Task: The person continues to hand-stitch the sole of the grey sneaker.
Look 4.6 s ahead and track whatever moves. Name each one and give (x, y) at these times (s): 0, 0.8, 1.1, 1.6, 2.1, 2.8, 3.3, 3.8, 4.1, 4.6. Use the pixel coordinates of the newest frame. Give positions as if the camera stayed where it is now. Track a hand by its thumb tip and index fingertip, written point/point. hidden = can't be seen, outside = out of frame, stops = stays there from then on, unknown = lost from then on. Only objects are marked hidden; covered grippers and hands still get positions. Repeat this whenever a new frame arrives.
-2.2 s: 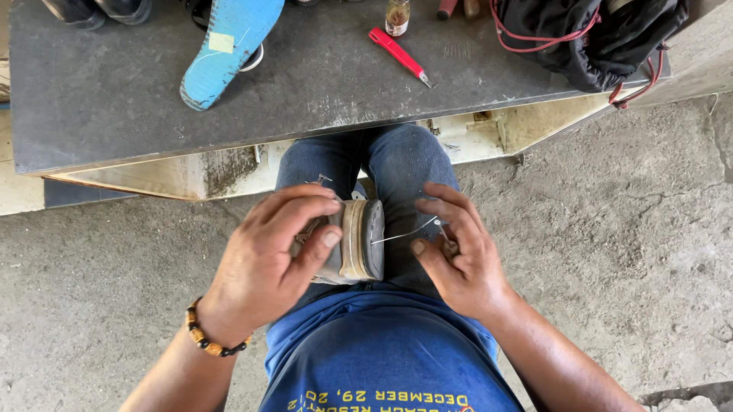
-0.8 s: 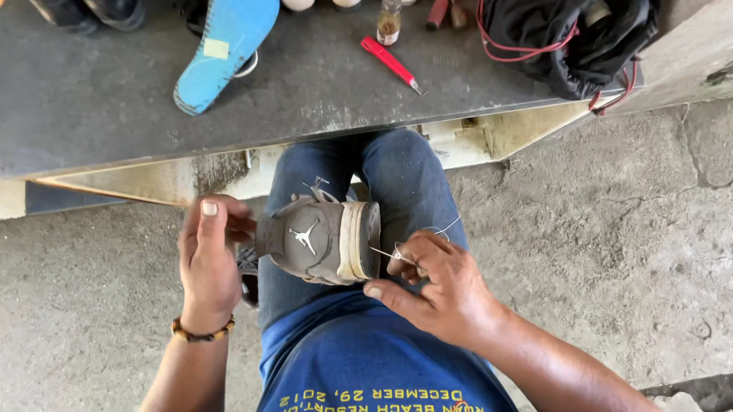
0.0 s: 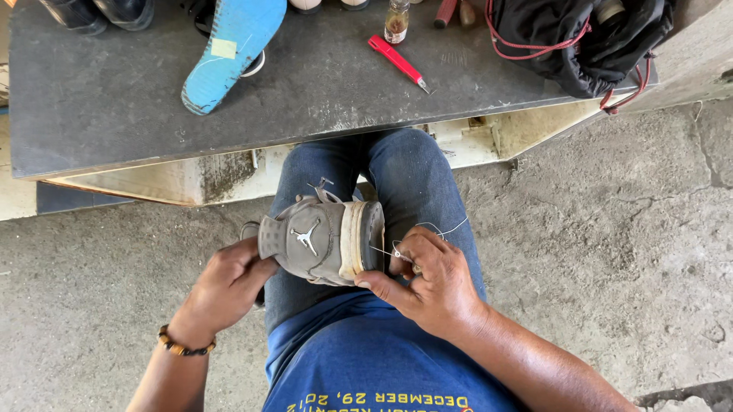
grey sneaker: (324, 240) (327, 240) (341, 241) (344, 242) (364, 236) (354, 219) (363, 218) (360, 213) (362, 216) (372, 227)
stitching awl: (407, 261) (481, 230) (415, 264) (410, 268) (414, 259) (394, 237) (453, 219) (460, 211) (441, 215) (444, 232)
white thread: (429, 231) (438, 232) (438, 232) (438, 232) (438, 232) (439, 236) (440, 239) (281, 214) (439, 245) (438, 247)
left hand: (280, 267)/(287, 265) (276, 239)/(258, 199) (352, 301)/(343, 198) (362, 302)/(346, 198) (390, 293)/(368, 196) (382, 264)/(356, 185) (308, 236)/(320, 228) (248, 228)/(258, 227) (303, 213)/(311, 205) (362, 241)/(381, 215)
right hand: (363, 285)/(405, 274) (481, 259)/(462, 241) (431, 293)/(409, 262) (432, 293)/(407, 266) (446, 284)/(421, 259) (390, 250)/(412, 244) (435, 235)/(440, 227) (443, 220)/(445, 215) (443, 227)/(458, 226) (437, 252)/(465, 236)

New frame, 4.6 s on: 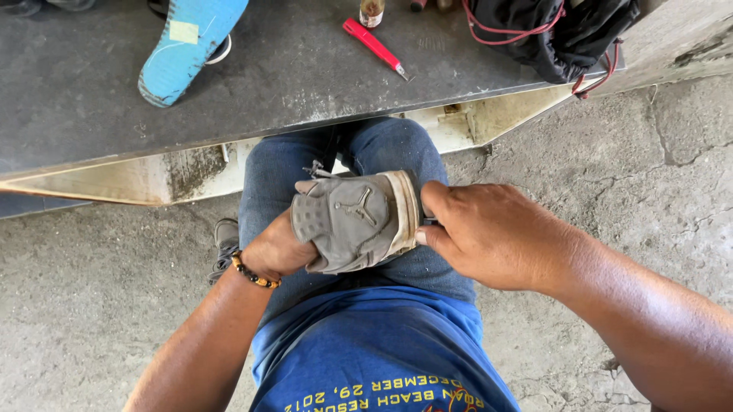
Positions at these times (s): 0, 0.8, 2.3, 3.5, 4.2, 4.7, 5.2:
grey sneaker: (355, 220) (353, 214) (314, 214) (311, 216) (309, 220) (315, 219) (325, 219)
stitching awl: (428, 221) (440, 205) (405, 204) (433, 207) (378, 231) (491, 191) (484, 214)
white thread: (422, 236) (422, 238) (394, 218) (407, 204) (384, 184) (401, 212) (421, 219)
left hand: (346, 235)/(363, 207) (346, 224)/(351, 192) (276, 231)/(283, 218) (210, 246)/(217, 237) (255, 237)/(240, 255) (215, 248)/(215, 252) (338, 287)/(344, 232)
right hand: (422, 241)/(449, 224) (447, 235)/(450, 230) (418, 217)/(406, 209) (421, 231)/(411, 183) (339, 243)/(392, 234) (454, 199)/(444, 199) (462, 231)/(460, 214)

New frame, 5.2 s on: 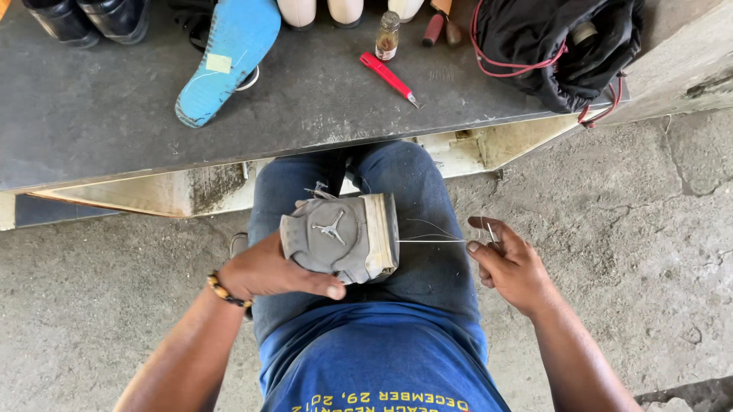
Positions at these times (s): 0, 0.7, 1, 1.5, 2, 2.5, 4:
grey sneaker: (341, 237) (332, 217) (341, 217) (317, 218) (349, 230) (351, 239) (380, 233)
stitching awl: (495, 238) (532, 241) (495, 261) (480, 272) (468, 224) (473, 188) (464, 179)
left hand: (352, 299)/(359, 248) (338, 254)/(347, 252) (362, 273)/(371, 258) (311, 241)/(332, 220) (349, 189)/(366, 185) (355, 201)/(376, 192) (412, 201)/(403, 202)
right hand: (473, 254)/(472, 237) (513, 251)/(515, 245) (480, 278)/(490, 264) (491, 283)/(478, 285) (473, 241)/(455, 230) (471, 199)/(452, 182) (455, 181)/(449, 182)

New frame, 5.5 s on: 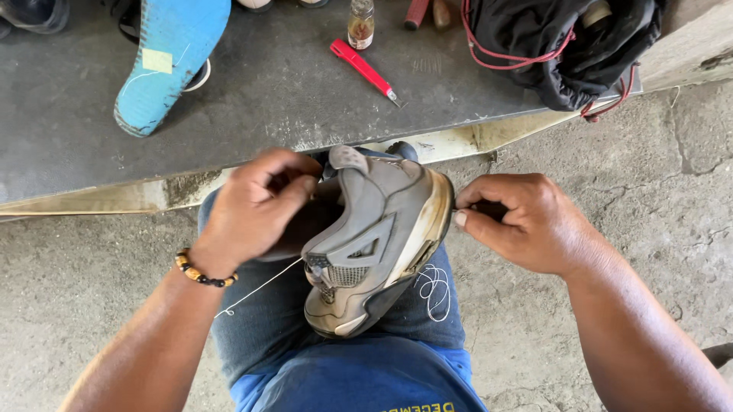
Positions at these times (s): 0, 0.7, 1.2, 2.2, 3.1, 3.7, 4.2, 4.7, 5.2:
grey sneaker: (376, 240) (368, 232) (352, 245) (360, 239) stops
stitching awl: (481, 208) (480, 178) (465, 192) (461, 200) (442, 196) (449, 207) stops
white thread: (434, 291) (423, 284) (251, 172) (430, 287) (432, 286) (433, 287) (289, 166) (299, 171) (430, 287)
left hand: (318, 193)/(324, 182) (246, 212)/(257, 194) (176, 172)/(181, 172) (317, 198)/(330, 196) (343, 221)/(361, 218) (294, 208)/(300, 204) (233, 175)/(245, 171) (272, 176)/(276, 176) (334, 209)/(345, 216)
right hand: (462, 221)/(461, 217) (464, 193)/(462, 190) (444, 208)/(447, 208) (448, 205)/(444, 210) (434, 216)/(460, 215) (434, 227)/(453, 215) stops

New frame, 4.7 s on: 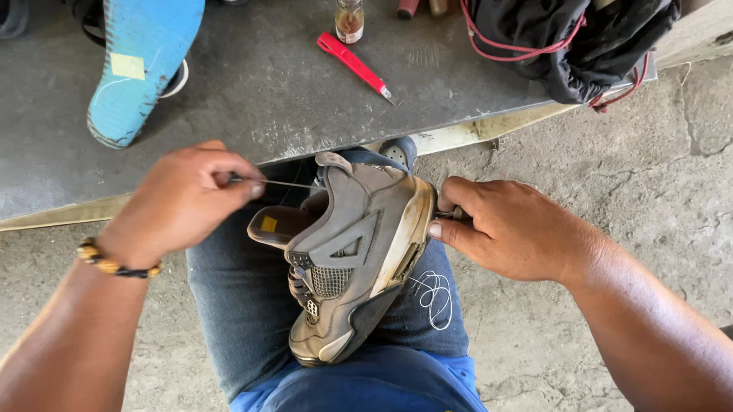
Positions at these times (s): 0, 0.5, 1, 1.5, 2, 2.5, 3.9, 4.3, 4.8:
stitching awl: (450, 214) (446, 213) (449, 221) (454, 220) (530, 204) (439, 221) (466, 242) (483, 252) (505, 255)
white thread: (286, 183) (428, 301) (432, 299) (433, 294) (433, 292) (448, 307) (468, 292) (486, 292) (617, 159)
left hand: (258, 191)/(263, 189) (326, 221)/(338, 228) (349, 252)/(368, 241) (361, 247)/(373, 249) (344, 232)/(349, 235) (242, 185)/(215, 201) (323, 234)/(311, 244) (321, 234)/(313, 242) (316, 219)/(337, 208)
right hand: (432, 236)/(449, 222) (430, 236)/(450, 221) (434, 246)/(456, 232) (435, 243)/(471, 221) (494, 221)/(483, 262) (391, 254)/(434, 246) (456, 253)/(448, 244) (479, 261)/(463, 259) (568, 273)/(576, 222)

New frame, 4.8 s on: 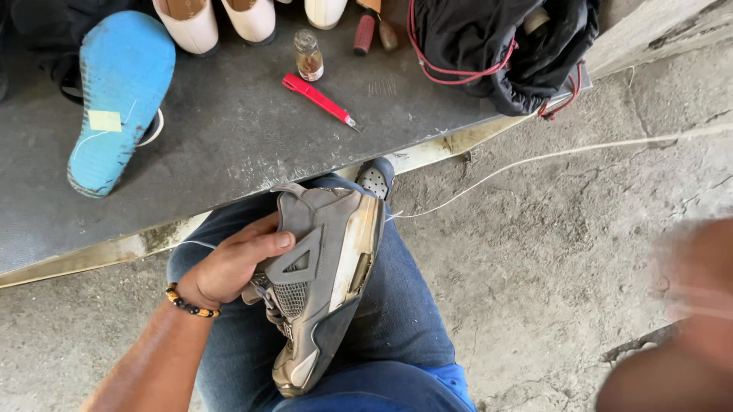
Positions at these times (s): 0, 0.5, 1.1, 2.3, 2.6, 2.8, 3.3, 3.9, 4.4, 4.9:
stitching awl: (463, 257) (483, 257) (406, 216) (424, 262) (426, 263) (426, 263) (434, 255) (422, 245) (412, 247) (408, 247)
white thread: (527, 161) (418, 227) (405, 220) (404, 211) stops
left hand: (291, 245)/(312, 232) (217, 227)/(228, 238) (271, 245)/(250, 268) (298, 266)/(332, 234) (297, 267)/(330, 238) (299, 268)/(334, 229) (329, 283)/(357, 227) (343, 272)/(354, 207) (342, 274)/(348, 214) (338, 270)/(350, 238)
right hand: (520, 267)/(516, 219) (468, 244)/(451, 260) (367, 255)/(411, 238) (427, 278)/(409, 252) (427, 277)/(410, 254) (426, 276)/(409, 256) (444, 267)/(413, 253) (418, 252)/(399, 246) (406, 259)/(391, 262) (395, 254)/(403, 258)

